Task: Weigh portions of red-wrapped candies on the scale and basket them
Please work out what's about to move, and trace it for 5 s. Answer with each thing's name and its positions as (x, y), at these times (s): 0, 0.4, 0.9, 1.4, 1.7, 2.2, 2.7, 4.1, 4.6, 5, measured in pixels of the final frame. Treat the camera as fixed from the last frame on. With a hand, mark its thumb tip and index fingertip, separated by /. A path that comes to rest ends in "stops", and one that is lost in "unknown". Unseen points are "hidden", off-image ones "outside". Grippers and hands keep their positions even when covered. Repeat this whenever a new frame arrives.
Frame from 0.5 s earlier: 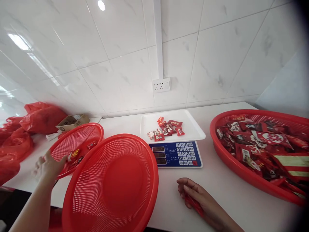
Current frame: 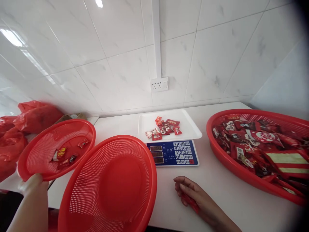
red plastic basket: (61, 150) (43, 153) stops
red plastic basket: (109, 184) (104, 174) (98, 161) (105, 139) stops
small red candy packet: (191, 202) (190, 202) (190, 202) (190, 203) (190, 203) (191, 206) (191, 207) (190, 209) stops
white and red candy packet: (150, 133) (150, 133) (150, 133) (150, 133) (150, 133) (145, 127) (104, 137) stops
handful of red candies: (164, 128) (164, 128) (164, 128) (164, 128) (164, 128) (164, 128) (167, 126) (109, 146) stops
bunch of red candy packets: (174, 126) (174, 126) (174, 126) (174, 126) (174, 126) (174, 126) (174, 126) (174, 126) (175, 123) (134, 117)
right hand: (179, 183)/(173, 182) (179, 183)/(174, 181) (179, 184)/(173, 182) (179, 184)/(174, 183) (179, 185)/(173, 182) (179, 187)/(173, 184) (179, 188)/(173, 185) (178, 190)/(174, 187) stops

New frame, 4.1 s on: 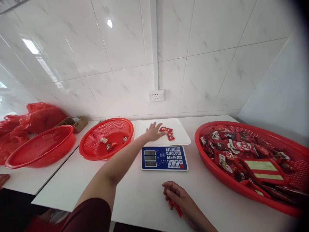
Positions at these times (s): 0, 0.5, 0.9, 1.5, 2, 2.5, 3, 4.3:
small red candy packet: (175, 207) (175, 206) (176, 208) (197, 188) hidden hidden hidden hidden
bunch of red candy packets: (168, 131) (169, 130) (132, 122) (117, 141) stops
pair of small red candies: hidden hidden hidden hidden hidden hidden (226, 133) (158, 133)
left hand: (165, 132)/(162, 124) (172, 132)/(169, 131) (136, 123)/(133, 121) (159, 167)/(163, 162) (164, 177)/(170, 177) (164, 173)/(168, 176) (164, 172)/(167, 175) (164, 171)/(168, 172)
right hand: (166, 188)/(163, 187) (166, 189)/(162, 187) (166, 189)/(162, 187) (185, 171)/(183, 167) (202, 149)/(202, 136) (236, 140)/(232, 141) (225, 136)/(225, 134) (234, 138)/(234, 131)

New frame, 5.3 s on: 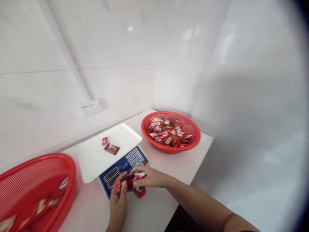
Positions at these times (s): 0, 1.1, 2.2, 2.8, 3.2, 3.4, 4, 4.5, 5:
large red packet with yellow stripes: hidden hidden hidden hidden hidden (169, 128) (122, 135) (108, 143) (108, 143)
red candy packet with white label: (139, 176) (151, 175) (124, 148) (116, 147) stops
small dark red candy packet: (119, 186) (79, 167) (97, 164) stops
left hand: (119, 187)/(119, 179) (87, 167)/(81, 162) (139, 200)/(144, 192) (136, 200)/(139, 194) (137, 199)/(139, 194) (137, 199)/(140, 194) (135, 201)/(140, 195) (138, 203)/(143, 197) (105, 183)/(106, 180)
right hand: (126, 195)/(121, 186) (145, 180)/(144, 175) (122, 152)/(122, 142) (157, 132)/(152, 125) (172, 133)/(167, 128) (173, 124)/(169, 124) (128, 131)/(125, 127) (142, 170)/(140, 169) (146, 185)/(144, 184)

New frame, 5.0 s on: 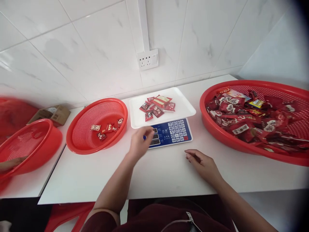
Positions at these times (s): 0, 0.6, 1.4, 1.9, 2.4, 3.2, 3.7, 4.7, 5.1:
red plastic basket: (27, 148) (27, 148) (27, 148) (27, 148) (27, 148) (27, 148) (19, 160) (64, 187) (78, 195)
red plastic basket: (97, 126) (97, 126) (97, 126) (97, 126) (97, 126) (84, 119) (83, 116) (61, 133) (52, 140)
small dark red candy packet: (149, 116) (149, 113) (182, 162) (204, 148) (237, 137) hidden hidden hidden hidden
left hand: (153, 133)/(154, 130) (148, 116)/(152, 108) (187, 170)/(184, 157) (178, 154)/(179, 152) (182, 163)/(183, 157) (78, 139)/(66, 138) (56, 146)/(44, 145) unknown
right hand: (188, 155)/(185, 152) (189, 157)/(184, 153) (185, 160)/(186, 166) (210, 145)/(208, 142) (215, 141)/(210, 134) (181, 153)/(178, 152) stops

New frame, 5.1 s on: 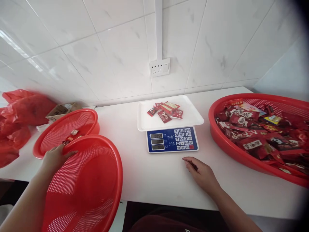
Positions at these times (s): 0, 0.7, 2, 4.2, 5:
red plastic basket: (82, 187) (96, 129) stops
red plastic basket: (66, 133) (42, 154) stops
large red packet with yellow stripes: (170, 106) (170, 106) (169, 107) hidden (109, 124)
left hand: (77, 151)/(68, 149) (77, 126)/(73, 125) (117, 115)/(117, 112) (132, 120)/(127, 104) (248, 164)/(258, 143)
right hand: (186, 162)/(182, 160) (186, 162)/(182, 160) (176, 118)/(174, 112) (283, 133)/(286, 118) (293, 128)/(289, 126)

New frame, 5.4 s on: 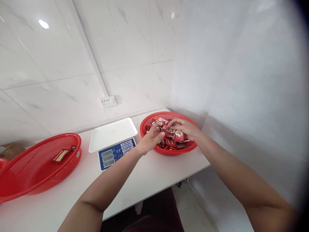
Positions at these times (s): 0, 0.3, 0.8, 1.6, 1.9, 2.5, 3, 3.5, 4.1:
red candy packet with gold edge: (162, 130) (161, 133) (146, 137) (129, 152) (119, 151) (105, 161) (108, 159) (99, 143) (100, 146)
red nougat packets with white flower labels: (179, 135) (174, 142) (171, 137) (158, 158) (151, 148) (145, 143) (148, 146) (139, 143) (138, 145)
left hand: (164, 133)/(160, 124) (163, 132)/(163, 129) (148, 138)/(148, 129) (135, 157)/(133, 146) (122, 152)/(123, 141) (105, 159)/(109, 154) (109, 157)/(113, 153) (100, 145)/(99, 142) (102, 146)/(103, 144)
right hand: (170, 128)/(169, 125) (166, 135)/(160, 128) (165, 129)/(164, 122) (146, 154)/(144, 145) (140, 143)/(141, 137) (141, 138)/(139, 137) (143, 140)/(141, 137) (135, 138)/(135, 136) (131, 140)/(133, 138)

